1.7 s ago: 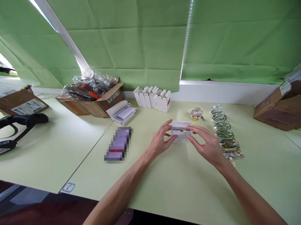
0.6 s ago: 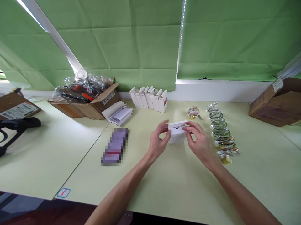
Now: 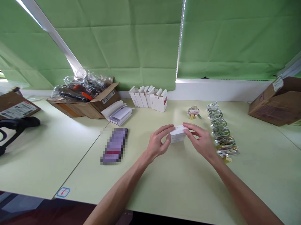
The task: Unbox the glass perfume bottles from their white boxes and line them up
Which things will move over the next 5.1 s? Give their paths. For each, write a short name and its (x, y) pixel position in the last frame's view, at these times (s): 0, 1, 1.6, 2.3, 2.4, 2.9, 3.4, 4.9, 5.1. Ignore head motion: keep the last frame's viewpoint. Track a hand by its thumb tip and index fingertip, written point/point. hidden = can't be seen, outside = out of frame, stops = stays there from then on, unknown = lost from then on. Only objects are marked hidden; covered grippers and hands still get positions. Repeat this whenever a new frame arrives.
white perfume box with yellow picture: (177, 134) (178, 131) (177, 133) (180, 133) (180, 134) (177, 133) (176, 123) (176, 105) (176, 105)
left hand: (170, 134)/(176, 129) (173, 138)/(176, 132) (176, 143)/(173, 129) (177, 144)/(174, 135) (175, 142)/(171, 126) (174, 138)/(172, 130) (174, 128)/(173, 124) (176, 124)/(176, 124) (187, 118)/(184, 113)
right hand: (185, 130)/(182, 126) (184, 135)/(181, 129) (183, 139)/(184, 124) (178, 142)/(178, 137) (181, 140)/(179, 134) (181, 138)/(179, 133) (187, 141)/(184, 137) (184, 146)/(187, 153) (183, 149)/(184, 154)

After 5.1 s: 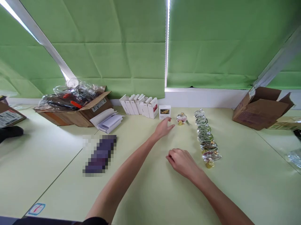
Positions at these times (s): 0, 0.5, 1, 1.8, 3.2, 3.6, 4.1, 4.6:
round glass perfume bottle: (182, 117) (181, 119) (173, 130) (165, 135) stops
small gold spray nozzle: (185, 124) (185, 124) (185, 124) hidden (163, 131) (164, 132) hidden hidden
left hand: (175, 125)/(172, 119) (183, 120)/(182, 119) (176, 131)/(176, 129) (168, 138)/(167, 135) (167, 138)/(167, 137) (167, 139)/(167, 137) (167, 139)/(167, 136) (133, 138)/(132, 130)
right hand: (169, 155)/(171, 160) (170, 157)/(170, 160) (179, 149)/(181, 155) (181, 129)/(182, 128) (166, 130)/(163, 134) (166, 131)/(165, 135) (165, 131)/(167, 136) (166, 131)/(169, 136)

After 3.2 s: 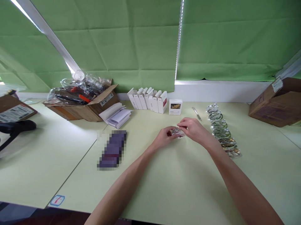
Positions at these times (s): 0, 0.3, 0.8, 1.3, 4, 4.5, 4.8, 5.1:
left hand: (181, 134)/(179, 133) (181, 135)/(180, 132) (181, 135)/(180, 132) (146, 133)/(144, 124) (110, 158)/(111, 142) (110, 159)/(110, 140) (110, 157)/(111, 140) (111, 139)/(104, 137)
right hand: (180, 126)/(176, 129) (180, 126)/(178, 131) (178, 126)/(180, 132) (179, 127)/(182, 132) (194, 127)/(194, 127) (195, 126)/(195, 128) (194, 126)/(194, 127) (194, 125)/(194, 124)

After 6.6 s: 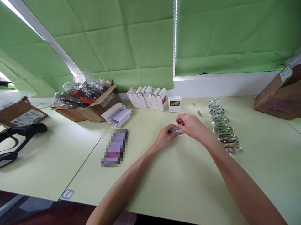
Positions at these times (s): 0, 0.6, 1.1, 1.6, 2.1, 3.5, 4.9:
white perfume box with printed text: (161, 102) (161, 102) (161, 102) (161, 102) (160, 100) (164, 130) (166, 141)
left hand: (181, 132)/(179, 132) (180, 132)/(178, 133) (180, 132)/(178, 133) (178, 131)/(177, 125) (162, 106)/(159, 97) (166, 143)/(171, 141) (122, 114)/(121, 115)
right hand: (179, 124)/(177, 124) (178, 123)/(178, 124) (175, 123)/(180, 123) (177, 123)/(182, 120) (183, 123)/(184, 118) (176, 133)/(165, 134) (170, 132)/(174, 142)

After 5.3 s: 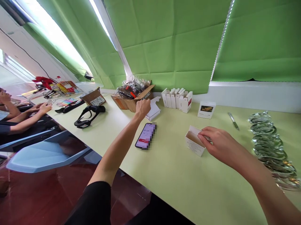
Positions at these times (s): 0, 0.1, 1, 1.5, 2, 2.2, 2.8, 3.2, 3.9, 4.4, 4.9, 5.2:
white perfume box with printed text: (195, 141) (196, 141) (203, 147) (208, 151) (208, 151) (208, 151) (208, 151) (208, 151) (208, 151) (200, 150) (199, 147) (199, 148)
white folded cardboard insert: (153, 108) (153, 106) (193, 128) (216, 125) (225, 120) (221, 122) (211, 121) (226, 117) (210, 119) (212, 123) (203, 125) (199, 127)
left hand: (150, 102)/(150, 103) (149, 100)/(149, 101) (173, 125)/(171, 124) (193, 133)/(199, 124) (207, 141)/(211, 124) (209, 144)/(208, 122) (209, 143)/(194, 114) (218, 152)/(209, 111) (201, 142)/(192, 115) (196, 148)/(197, 128) (196, 146)/(197, 136) (197, 147)/(196, 136)
right hand: (201, 134)/(200, 144) (201, 134)/(200, 143) (214, 146)/(203, 139) (220, 126)/(211, 130) (217, 125)/(207, 115) (217, 124)/(207, 112) (212, 130)/(202, 118) (220, 122)/(217, 111) (205, 136)/(203, 119) (208, 139)/(206, 122) (206, 138)/(207, 127) (202, 138)/(203, 128)

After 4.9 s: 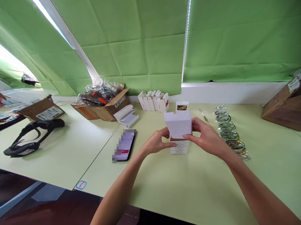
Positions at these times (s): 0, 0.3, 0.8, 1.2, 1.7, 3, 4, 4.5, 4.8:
round glass perfume bottle: hidden hidden hidden hidden hidden hidden (184, 133) (194, 123) (181, 132)
gold bottle cap: hidden hidden hidden hidden hidden hidden (186, 127) (204, 116) (192, 124)
white perfume box with printed text: (179, 146) (179, 146) (179, 146) (179, 145) (181, 144) (181, 143) (170, 135) (178, 138) (181, 143)
white folded cardboard insert: (178, 125) (175, 127) (179, 122) (186, 121) (192, 121) (181, 134) (170, 128) (178, 132) (180, 134)
left hand: (177, 146)/(176, 135) (178, 145)/(176, 136) (178, 144)/(177, 133) (178, 142)/(170, 129) (178, 142)/(175, 131) (178, 144)/(177, 130) (166, 133)/(166, 135) (173, 137)/(174, 140) (177, 140)/(181, 140)
right hand: (184, 135)/(183, 126) (180, 136)/(180, 126) (179, 133)/(180, 123) (185, 132)/(186, 123) (188, 133)/(188, 123) (187, 137)/(180, 130) (183, 133)/(184, 129) (197, 125)/(199, 124) (187, 133)/(188, 132)

